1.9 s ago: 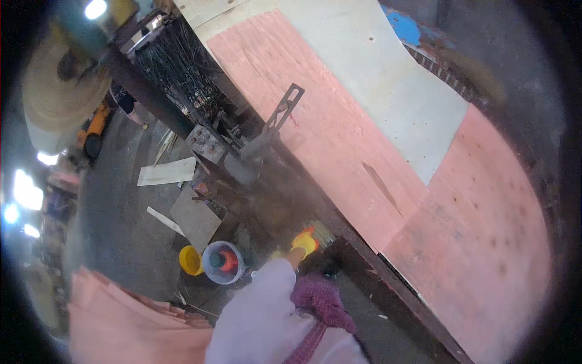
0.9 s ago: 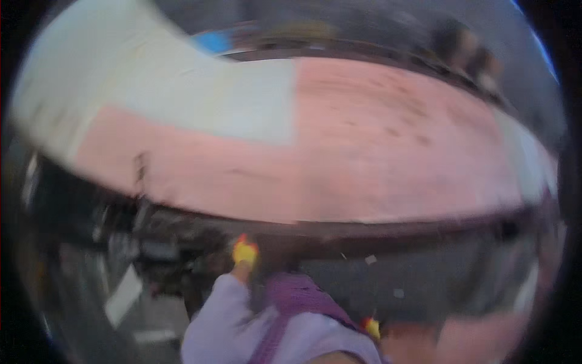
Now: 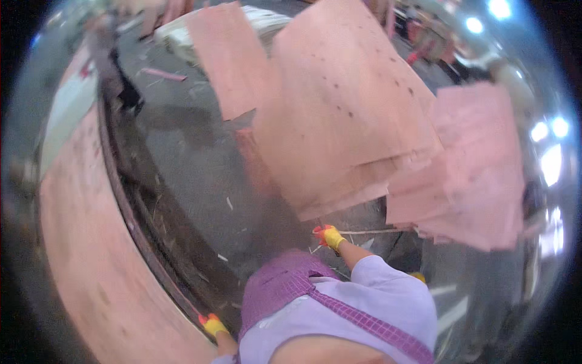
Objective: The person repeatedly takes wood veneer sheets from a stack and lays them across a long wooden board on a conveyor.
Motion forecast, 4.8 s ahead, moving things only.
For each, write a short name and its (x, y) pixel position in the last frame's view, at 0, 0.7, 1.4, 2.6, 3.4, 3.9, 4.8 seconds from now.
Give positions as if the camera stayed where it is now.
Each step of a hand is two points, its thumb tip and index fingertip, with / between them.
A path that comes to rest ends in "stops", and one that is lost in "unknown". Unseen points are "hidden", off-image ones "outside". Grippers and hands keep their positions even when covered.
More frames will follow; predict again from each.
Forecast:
wide pink veneer sheet with dark knots: (341, 105) (341, 105) (340, 71) (312, 73) (245, 86) (242, 76) (76, 335)
small dark utility knife: (321, 227) (386, 111) (377, 83) (326, 113) (278, 164) (335, 167) (156, 302)
left hand: (205, 316)/(198, 314) (180, 241)/(173, 235) (195, 193)/(185, 185) (203, 152)/(197, 151) (241, 120)/(245, 119) (276, 103)/(272, 98) (116, 354)/(105, 352)
right hand: (317, 236)/(316, 231) (379, 111)/(380, 116) (380, 87)/(383, 80) (334, 118)/(336, 115) (287, 170)/(283, 160) (333, 161)/(320, 150) (156, 293)/(128, 302)

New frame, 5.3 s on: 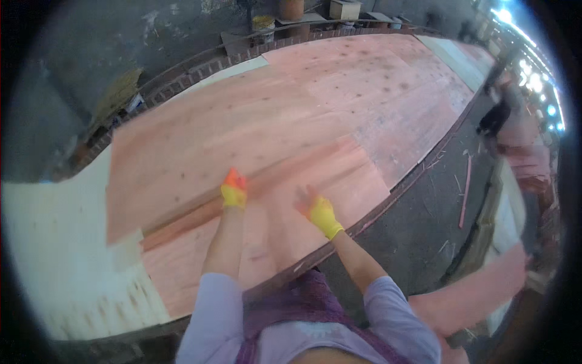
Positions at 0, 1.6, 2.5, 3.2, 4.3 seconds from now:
wide pink veneer sheet with dark knots: (223, 150) (214, 142) (204, 135) (193, 140) (193, 140)
small dark utility knife: hidden (282, 163) (279, 162) (280, 254) (213, 317)
left hand: (231, 171)/(232, 169) (180, 207)/(179, 207) (181, 209)/(179, 207) (151, 283)/(146, 287) (149, 330)/(151, 331)
right hand: (297, 206)/(311, 186) (276, 154)/(278, 157) (275, 153)/(277, 156) (273, 243)/(269, 245) (209, 308)/(209, 312)

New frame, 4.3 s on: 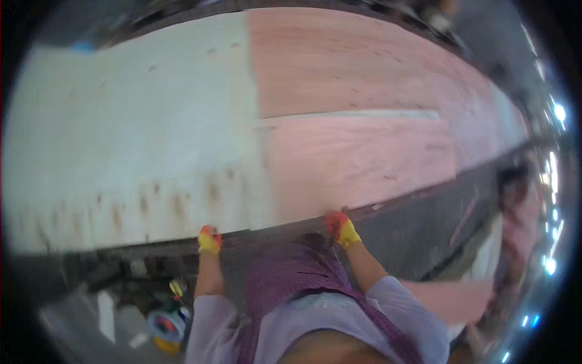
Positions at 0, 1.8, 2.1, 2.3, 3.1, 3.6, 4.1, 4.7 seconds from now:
medium-width pink veneer sheet with dark streak: (359, 162) (461, 149) (447, 48) (382, 131) (382, 159) (380, 157) stops
small dark utility knife: (338, 223) (524, 148) (486, 151) hidden hidden hidden hidden hidden
left hand: (210, 225)/(212, 226) (350, 134)/(338, 116) (344, 13)/(385, 9) (256, 95)/(291, 86) (289, 176)/(293, 182) (259, 147)/(257, 148) (244, 164)/(239, 159) (255, 167)/(247, 152)
right hand: (338, 213)/(336, 217) (514, 147)/(519, 142) (480, 150)/(486, 137) (438, 192)/(440, 182) (481, 215)/(489, 217) (409, 189)/(399, 188) (405, 180)/(400, 184) (391, 188)/(389, 185)

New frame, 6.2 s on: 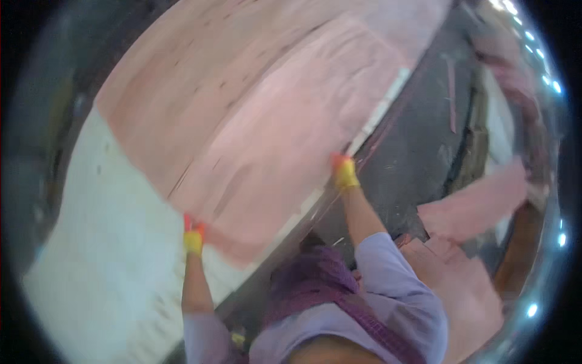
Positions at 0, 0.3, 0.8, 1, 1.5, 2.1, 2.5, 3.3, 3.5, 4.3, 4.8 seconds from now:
medium-width pink veneer sheet with dark streak: (282, 141) (267, 151) (301, 125) (302, 122) (401, 64) stops
narrow pink veneer strip: hidden hidden hidden hidden hidden hidden hidden hidden hidden (491, 165) (503, 166)
long pink veneer sheet: (475, 205) (475, 205) (475, 205) (475, 205) (475, 205) (475, 205) (475, 205) (475, 205) (475, 205) (500, 186) (510, 185)
small dark utility knife: (340, 162) (340, 166) (337, 165) (335, 164) (332, 163) (378, 231) (394, 258) (450, 223) (462, 211) (515, 159) (515, 160)
left hand: (199, 226)/(183, 218) (201, 225)/(185, 215) (195, 222)/(181, 211) (197, 224)/(180, 215) (265, 227)/(260, 205) (250, 216)/(246, 201) (282, 210)/(277, 201) (391, 123)/(388, 122) (441, 116)/(438, 109) (496, 157)/(493, 151) (508, 163)/(509, 163)
right hand: (335, 154)/(333, 153) (336, 153)/(336, 157) (325, 155)/(325, 153) (316, 158)/(319, 154) (327, 170)/(327, 170) (368, 272)/(366, 273) (388, 262)/(386, 263) (447, 220)/(445, 221) (461, 207)/(458, 208) (514, 162)/(516, 159) (514, 161)/(514, 162)

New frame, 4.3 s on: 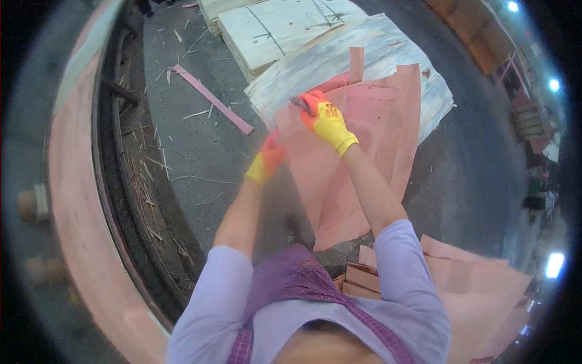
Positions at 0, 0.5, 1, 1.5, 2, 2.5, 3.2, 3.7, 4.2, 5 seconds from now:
narrow pink veneer strip: (293, 173) (298, 169) (176, 259) (184, 331) outside outside (180, 360) (179, 331) (158, 326) (119, 276)
long pink veneer sheet: (346, 159) (352, 166) (348, 179) (413, 162) stops
small dark utility knife: (302, 105) (304, 103) (312, 138) (243, 245) (169, 270) (153, 308) hidden hidden (165, 296) (225, 261)
left hand: (282, 153)/(274, 134) (300, 143)/(302, 133) (114, 269)/(111, 267) outside outside outside outside outside outside (170, 319)/(165, 315)
right hand: (307, 111)/(304, 97) (306, 109)/(310, 104) (316, 148)/(305, 129) (222, 224)/(228, 232) (145, 266)/(150, 265) (136, 310)/(138, 304) (159, 320)/(164, 323) (177, 308)/(177, 297) (165, 301)/(176, 302) (170, 232)/(177, 234)

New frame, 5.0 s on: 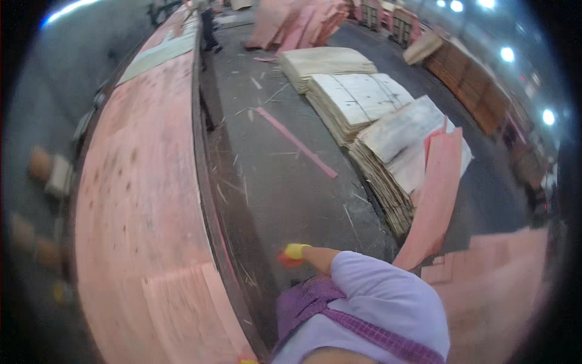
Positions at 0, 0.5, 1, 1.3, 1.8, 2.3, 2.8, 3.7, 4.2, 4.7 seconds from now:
wide pink veneer sheet with small speckles: (486, 314) (486, 314) (486, 314) (486, 314) (486, 314) (486, 314) (486, 314) (486, 314) (474, 319) (474, 319)
small dark utility knife: (323, 283) (362, 252) (355, 217) (319, 160) (303, 188) (285, 280) (280, 351) hidden hidden hidden
left hand: (245, 351)/(236, 349) (201, 280)/(199, 273) (259, 151)/(252, 146) (282, 185)/(280, 176) (249, 285)/(232, 285) (388, 333)/(385, 339) (417, 307)/(421, 308) (496, 287)/(501, 275) (526, 269)/(532, 258) (527, 267)/(532, 263)
right hand: (279, 260)/(284, 263) (357, 257)/(356, 262) (352, 220)/(351, 226) (312, 161)/(308, 163) (288, 180)/(285, 186) (278, 293)/(275, 291) (280, 360)/(281, 357) outside outside outside

